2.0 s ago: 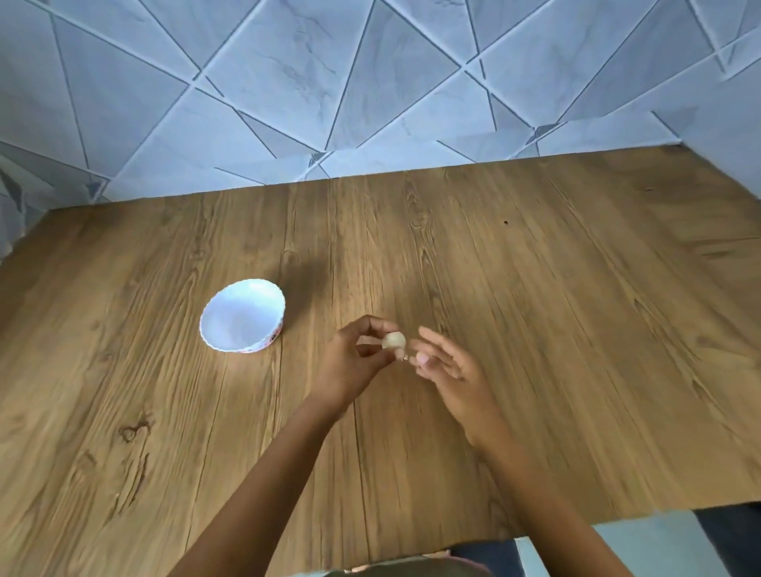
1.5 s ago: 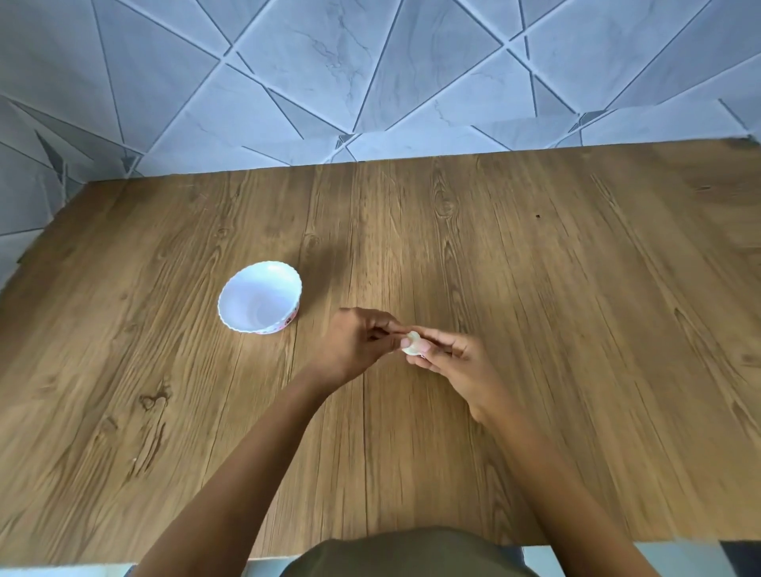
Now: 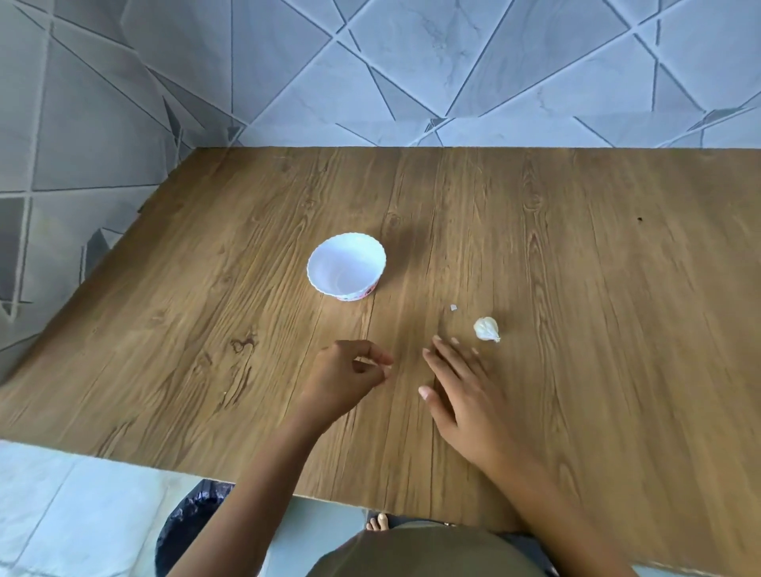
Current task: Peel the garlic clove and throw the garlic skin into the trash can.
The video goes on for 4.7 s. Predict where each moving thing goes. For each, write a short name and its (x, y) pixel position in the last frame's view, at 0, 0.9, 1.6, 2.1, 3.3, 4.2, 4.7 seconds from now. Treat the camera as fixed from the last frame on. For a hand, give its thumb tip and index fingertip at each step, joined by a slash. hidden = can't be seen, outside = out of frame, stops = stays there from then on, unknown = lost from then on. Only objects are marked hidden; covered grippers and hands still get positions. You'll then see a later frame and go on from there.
small garlic clove: (388, 370) (390, 387) (402, 377) (397, 381) (395, 380) (399, 374) (402, 369)
left hand: (388, 368)/(392, 363) (395, 384)/(387, 375) (401, 382)/(405, 367) (386, 379)/(392, 390) (389, 376)/(390, 384) (390, 368)/(395, 378) (393, 370)/(393, 371)
right hand: (424, 387)/(425, 349) (421, 386)/(423, 346) (408, 373)/(403, 370) (406, 388)/(402, 386) (401, 380)/(408, 391) (402, 376)/(396, 384) (404, 373)/(400, 374)

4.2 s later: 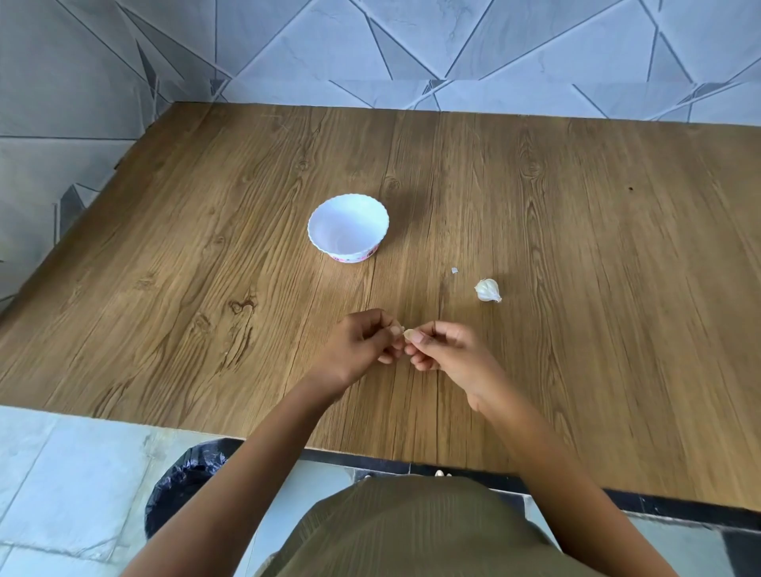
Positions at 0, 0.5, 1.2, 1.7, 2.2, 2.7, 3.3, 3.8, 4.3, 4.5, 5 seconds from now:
left hand: (395, 327)/(401, 337) (400, 328)/(400, 330) (399, 331)/(398, 327) (399, 337)/(398, 331) (396, 344)/(396, 354) (397, 323)/(398, 326) (399, 328)/(406, 317) (400, 335)/(401, 326) (394, 333)/(397, 322) (393, 333)/(394, 327) (399, 328)/(408, 326)
right hand: (408, 335)/(403, 342) (410, 332)/(406, 333) (403, 336)/(400, 325) (405, 334)/(402, 329) (413, 343)/(408, 345) (410, 326)/(407, 329) (408, 332)/(400, 331) (405, 330)/(402, 332) (405, 331)/(401, 339) stops

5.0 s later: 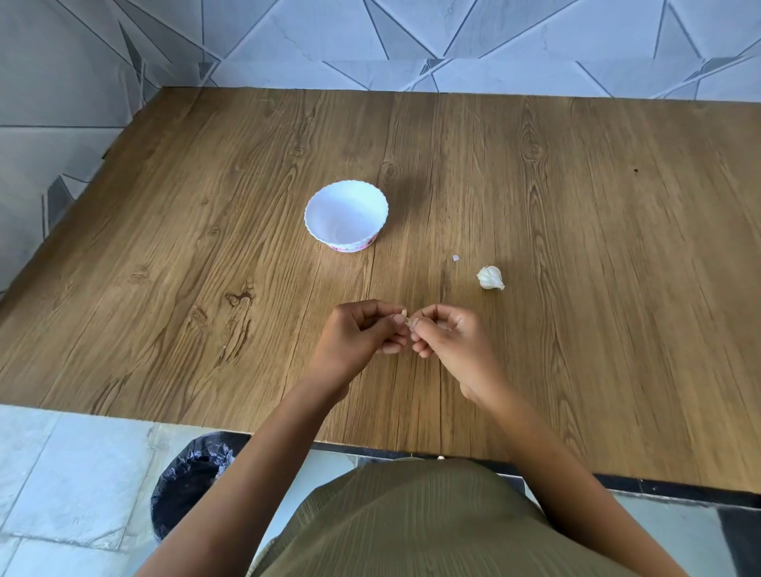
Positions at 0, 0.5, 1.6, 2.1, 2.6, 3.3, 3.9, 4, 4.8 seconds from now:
left hand: (401, 318)/(410, 316) (392, 310)/(402, 314) (394, 323)/(394, 331) (392, 313)/(389, 323) (367, 317)/(393, 312) (395, 316)/(401, 312) (393, 320)/(397, 317) (394, 321)/(398, 317) (404, 324)/(405, 323)
right hand: (411, 322)/(408, 331) (403, 324)/(410, 336) (405, 327)/(398, 320) (412, 316)/(403, 312) (417, 315)/(412, 307) (412, 320)/(407, 317) (408, 326)/(403, 312) (409, 326)/(402, 313) (407, 318)/(405, 320)

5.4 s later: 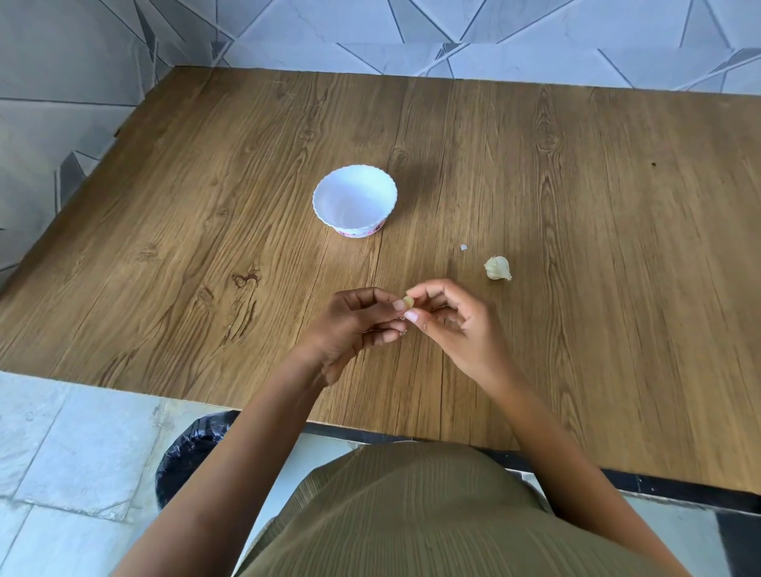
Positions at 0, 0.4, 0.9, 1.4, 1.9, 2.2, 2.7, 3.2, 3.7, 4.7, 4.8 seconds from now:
right hand: (409, 313)/(408, 296) (412, 308)/(413, 303) (416, 307)/(421, 308) (419, 298)/(417, 298) (425, 301)/(418, 302) (423, 301)/(419, 301) (417, 310)/(422, 317) (422, 297)/(418, 307) (420, 308)/(417, 312) (426, 302)/(433, 328) (413, 305)/(427, 323)

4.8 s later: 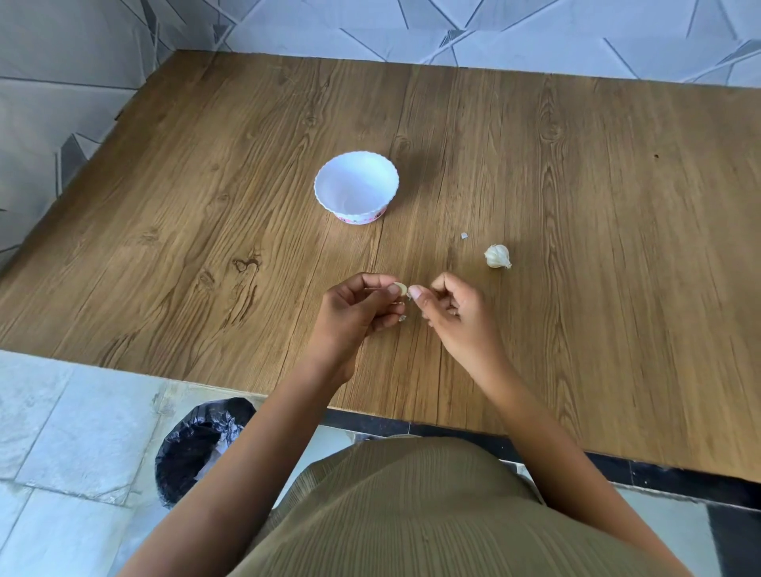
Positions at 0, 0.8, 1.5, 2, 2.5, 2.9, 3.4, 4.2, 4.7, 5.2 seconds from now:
small garlic clove: (402, 289) (407, 296) (409, 302) (408, 297) (412, 301) (403, 297) (395, 298) (406, 304) stops
left hand: (396, 288)/(399, 282) (401, 295)/(410, 288) (402, 300)/(409, 296) (401, 296)/(407, 292) (420, 313)/(418, 294) (400, 298)/(403, 290) (398, 306)/(401, 287) (401, 303)/(415, 293) stops
right hand: (413, 290)/(426, 308) (415, 296)/(407, 296) (416, 304)/(411, 300) (409, 303)/(411, 297) (414, 295)/(412, 304) (430, 294)/(419, 292) (405, 300)/(402, 292) (407, 312)/(405, 304) (412, 310)/(408, 309) (414, 312)/(409, 306)

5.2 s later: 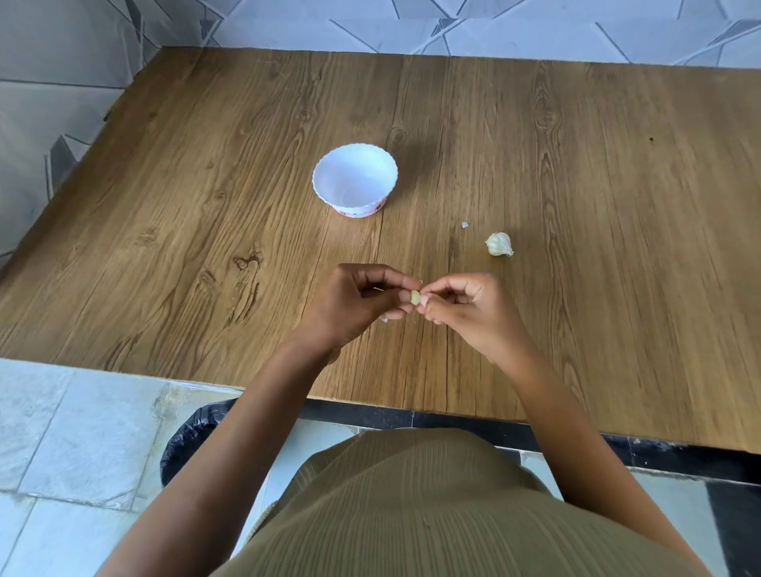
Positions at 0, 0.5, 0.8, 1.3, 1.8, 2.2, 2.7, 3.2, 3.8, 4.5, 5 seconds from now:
small garlic clove: (415, 297) (420, 292) (416, 290) (361, 276) (338, 268) (321, 262) stops
papery garlic skin pieces: (384, 319) (384, 319) (384, 319) (384, 319) (384, 319) (384, 319) (384, 319) (384, 319) (433, 308) (480, 303) (485, 308)
left hand: (409, 296)/(419, 288) (421, 293)/(422, 282) (410, 292)/(418, 278) (361, 282)/(362, 269) (310, 258)/(330, 248) (439, 220)/(472, 207) (372, 278)/(409, 281) (366, 301)/(387, 281) (421, 297)/(432, 299) (461, 288)/(480, 287) (407, 260)/(430, 258)
right hand: (419, 302)/(414, 297) (418, 295)/(416, 299) (425, 291)/(423, 293) (423, 297)/(427, 305) (438, 314)/(433, 289) (466, 317)/(476, 286) (476, 314)/(486, 284) (455, 312)/(459, 280) (475, 287)/(467, 265) (464, 280)/(457, 274) (480, 278)/(462, 271)

